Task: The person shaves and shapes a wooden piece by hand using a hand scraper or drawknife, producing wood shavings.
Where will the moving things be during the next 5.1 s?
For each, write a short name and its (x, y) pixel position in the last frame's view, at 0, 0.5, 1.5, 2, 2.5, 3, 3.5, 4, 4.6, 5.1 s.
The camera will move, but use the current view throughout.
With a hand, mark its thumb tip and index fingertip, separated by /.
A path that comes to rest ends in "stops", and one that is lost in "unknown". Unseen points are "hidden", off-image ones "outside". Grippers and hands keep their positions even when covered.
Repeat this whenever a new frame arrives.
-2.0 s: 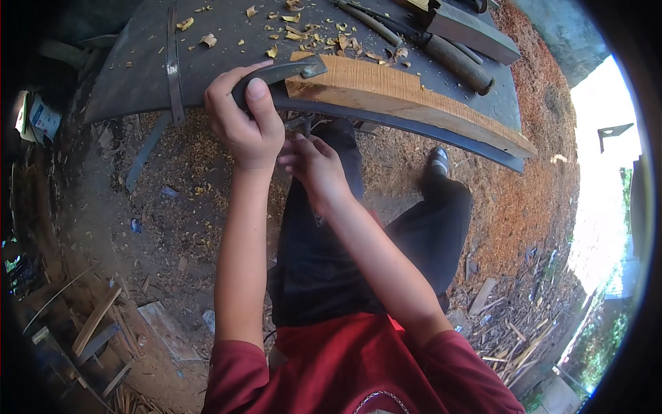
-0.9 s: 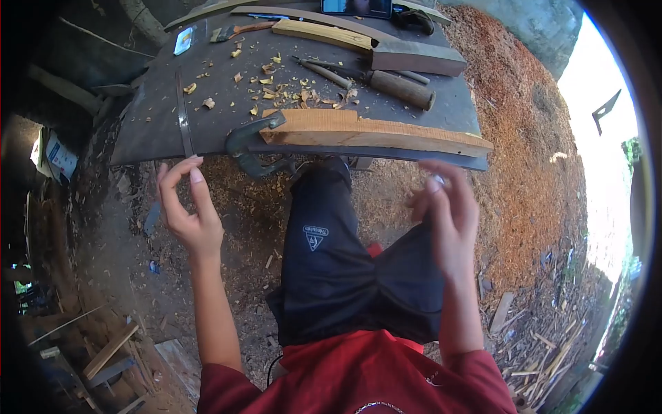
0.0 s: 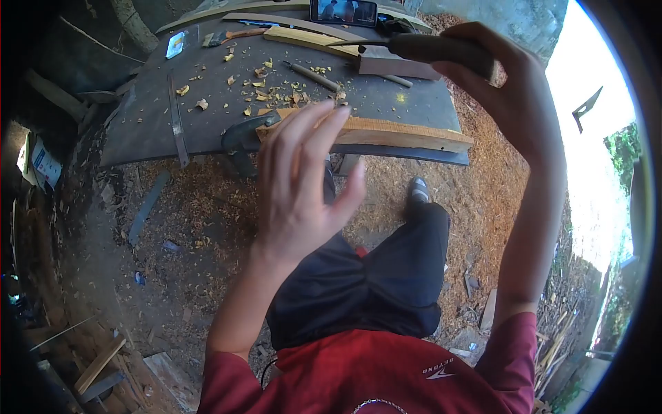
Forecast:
wide chisel with thick wooden handle: (419, 48) (398, 202) (360, 200) (364, 215) (383, 211) (406, 193) outside (373, 37) (362, 44) (345, 48)
dark wooden block mallet: (398, 65) (398, 65) (398, 65) (406, 62) (533, 192) (481, 198) (470, 161) (464, 156) stops
left hand: (354, 162)/(344, 109) (408, 202)/(397, 182) (371, 200)/(360, 189) (377, 216)/(368, 204) (412, 223)/(399, 210) (442, 202)/(431, 188) outside/(397, 22) (415, 19)/(403, 45) (395, 31)/(389, 57) (376, 35)/(370, 60)
right hand: (447, 71)/(447, 33) (449, 230)/(457, 164) (417, 73)/(408, 38) (436, 74)/(436, 46) (537, 193)/(522, 177) (470, 219)/(505, 187) (470, 187)/(492, 139) (465, 184)/(485, 135) (463, 184)/(483, 135) (464, 184)/(479, 138)

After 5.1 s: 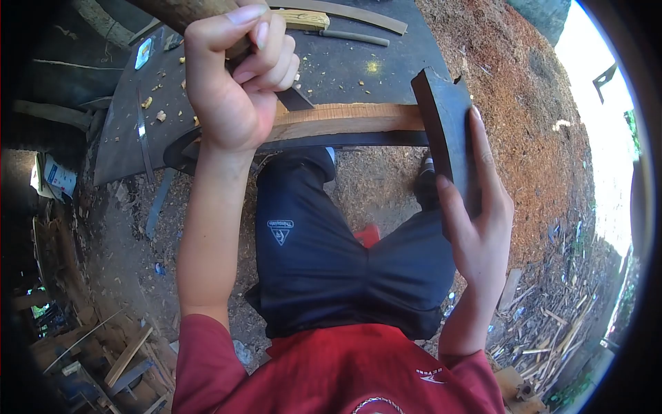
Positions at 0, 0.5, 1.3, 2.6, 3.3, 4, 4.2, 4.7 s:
wide chisel with thick wooden handle: (228, 36) (209, 46) hidden (254, 36) (247, 38) (236, 55) stops
left hand: (228, 12)/(242, 45) (205, 24)/(231, 53) unknown

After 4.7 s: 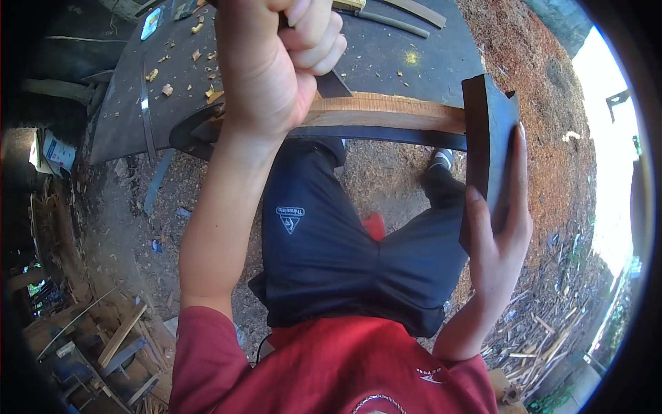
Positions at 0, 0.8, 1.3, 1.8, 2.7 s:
wide chisel with thick wooden handle: (281, 21) (276, 14) (277, 15) (277, 17) (282, 7)
left hand: outside/(273, 14) outside outside outside outside/(326, 1)

